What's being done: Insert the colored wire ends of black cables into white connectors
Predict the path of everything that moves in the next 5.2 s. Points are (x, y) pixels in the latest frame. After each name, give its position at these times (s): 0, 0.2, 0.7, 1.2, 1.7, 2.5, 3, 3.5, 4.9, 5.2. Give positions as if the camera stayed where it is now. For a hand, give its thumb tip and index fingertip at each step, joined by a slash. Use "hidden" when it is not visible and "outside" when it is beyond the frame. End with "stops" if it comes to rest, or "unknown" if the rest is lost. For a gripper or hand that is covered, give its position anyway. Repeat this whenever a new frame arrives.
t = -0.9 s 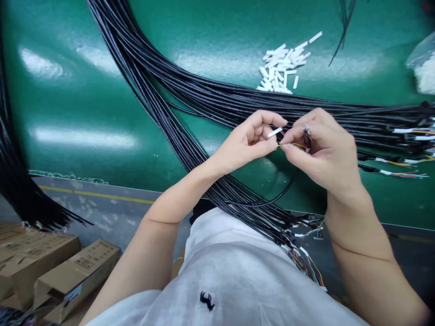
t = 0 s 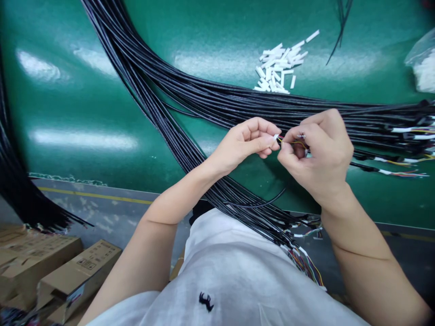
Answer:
black cable with colored wire ends: (283, 191) (283, 191) (287, 185) (289, 179) (288, 180) (290, 185) (292, 187) (291, 185) (289, 186) (288, 188)
white connector: (276, 138) (276, 138) (275, 135) (266, 135) (265, 134) (270, 142) (269, 148) (268, 152) (266, 144) (268, 143)
left hand: (283, 139)/(277, 134) (285, 138)/(276, 134) (285, 138)/(277, 133) (270, 134)/(273, 131) (268, 134)/(273, 131) (287, 131)/(280, 140) (289, 136)/(280, 144) (293, 142)/(272, 144) (286, 132)/(275, 135) (288, 134)/(277, 134)
right hand: (286, 138)/(283, 145) (285, 138)/(285, 145) (287, 132)/(291, 140) (303, 115)/(299, 118) (297, 129)/(311, 127) (278, 143)/(291, 152) (275, 146)/(293, 157) (272, 148)/(283, 149) (285, 129)/(292, 137) (279, 134)/(285, 141)

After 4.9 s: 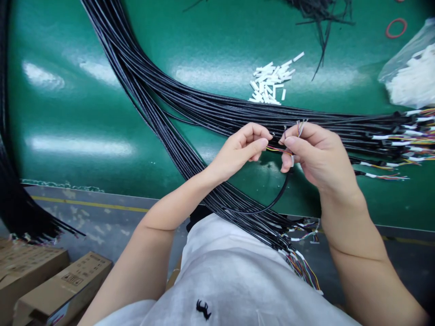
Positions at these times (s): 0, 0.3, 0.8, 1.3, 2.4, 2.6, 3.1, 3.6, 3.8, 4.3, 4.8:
white connector: (261, 150) (263, 149) (266, 146) (269, 144) (267, 142) (262, 140) (258, 140) (258, 141) (259, 141) (262, 143) (269, 145)
left hand: (278, 139)/(269, 141) (279, 141)/(271, 141) (282, 141)/(268, 145) (276, 144)/(273, 140) (278, 146)/(267, 140) (270, 140)/(266, 136) (265, 139)/(262, 136) (266, 141)/(262, 139) (266, 142)/(262, 139) (268, 142)/(265, 140) (276, 147)/(269, 142)
right hand: (277, 137)/(284, 144) (272, 141)/(278, 147) (278, 141)/(283, 142) (281, 146)/(283, 151) (274, 147)/(277, 148) (281, 135)/(281, 140) (285, 130)/(287, 136) (288, 126)/(291, 134) (287, 129)/(293, 136) (277, 142)/(287, 145) (275, 148)/(275, 151)

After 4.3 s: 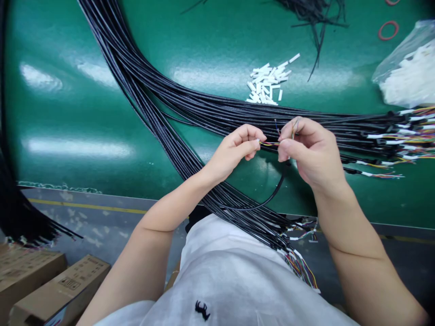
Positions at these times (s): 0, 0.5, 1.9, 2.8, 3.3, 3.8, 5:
left hand: (265, 141)/(262, 140) (273, 147)/(266, 142) (277, 154)/(262, 141) (278, 155)/(261, 143) (276, 150)/(265, 140) (264, 140)/(262, 138) (261, 139)/(259, 135)
right hand: (274, 142)/(284, 144) (272, 148)/(272, 150) (274, 147)/(272, 152) (273, 148)/(271, 153) (272, 147)/(273, 151) (290, 121)/(283, 132) (283, 133)/(289, 134)

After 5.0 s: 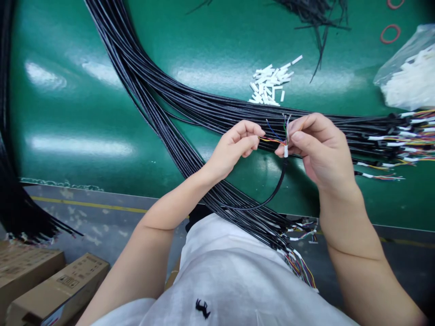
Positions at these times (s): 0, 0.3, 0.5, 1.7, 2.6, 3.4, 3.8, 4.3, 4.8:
black cable with colored wire ends: (279, 186) (279, 187) (280, 187) (279, 194) (278, 194) (278, 195) (278, 196) (280, 187) (284, 187)
white connector: (259, 138) (260, 139) (261, 140) (268, 147) (268, 146) (269, 146) (270, 147) (261, 142) (266, 146)
left hand: (263, 139)/(261, 135) (264, 139)/(262, 136) (266, 141)/(263, 138) (279, 149)/(271, 143) (281, 152)/(267, 142) (278, 158)/(271, 143) (279, 157)/(270, 144) (269, 147)/(262, 139) (274, 150)/(266, 144)
right hand: (286, 133)/(291, 135) (283, 135)/(281, 138) (283, 132)/(283, 138) (278, 146)/(279, 153) (277, 147)/(278, 156) (279, 149)/(278, 156) (277, 149)/(277, 157) (296, 128)/(301, 135) (279, 138)/(282, 141)

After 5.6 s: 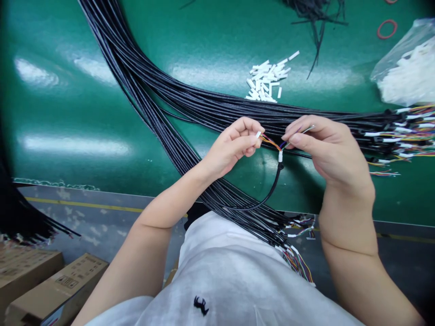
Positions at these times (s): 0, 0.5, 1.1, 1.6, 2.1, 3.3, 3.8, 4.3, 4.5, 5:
black cable with colored wire ends: (274, 186) (266, 186) (267, 186) (269, 188) (271, 189) (270, 190) (274, 188) (272, 191) (271, 191) (267, 193)
white connector: (258, 135) (260, 134) (262, 136) (277, 132) (287, 124) (278, 109) (274, 115) (264, 127) (262, 136) (279, 122)
left hand: (268, 137)/(258, 133) (267, 136)/(260, 132) (275, 152)/(274, 134) (276, 157)/(269, 138) (275, 157)/(262, 152) (272, 141)/(258, 141) (279, 160)/(270, 164) (274, 146)/(269, 139) (271, 141)/(267, 136) (270, 131)/(256, 137)
right hand: (284, 138)/(287, 139) (269, 145)/(271, 148) (266, 144)/(271, 146) (267, 140)/(267, 144) (274, 130)/(271, 137) (263, 147)/(267, 138) (277, 135)/(277, 140) (262, 147)/(266, 154) (261, 146)/(263, 153) (263, 150)/(258, 141)

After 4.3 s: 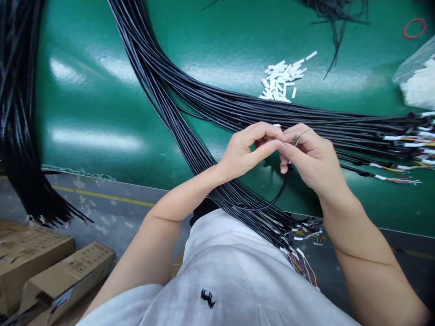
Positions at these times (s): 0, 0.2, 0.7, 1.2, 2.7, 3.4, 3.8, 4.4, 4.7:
white connector: (277, 126) (275, 135) (293, 121) (293, 124) (275, 136) (277, 140) (276, 139) (278, 135) (279, 133)
left hand: (288, 145)/(282, 138) (285, 139)/(280, 135) (285, 129)/(268, 136) (278, 126)/(278, 125) (278, 139)/(278, 131) (288, 147)/(278, 137) (285, 144)/(277, 134) (286, 145)/(280, 142) (288, 149)/(278, 144)
right hand: (275, 146)/(277, 153) (274, 145)/(274, 152) (274, 149)/(271, 140) (279, 150)/(278, 152) (283, 149)/(281, 151) (288, 143)/(284, 147) (284, 143)/(283, 145) (280, 145)/(282, 147) (283, 147)/(284, 148)

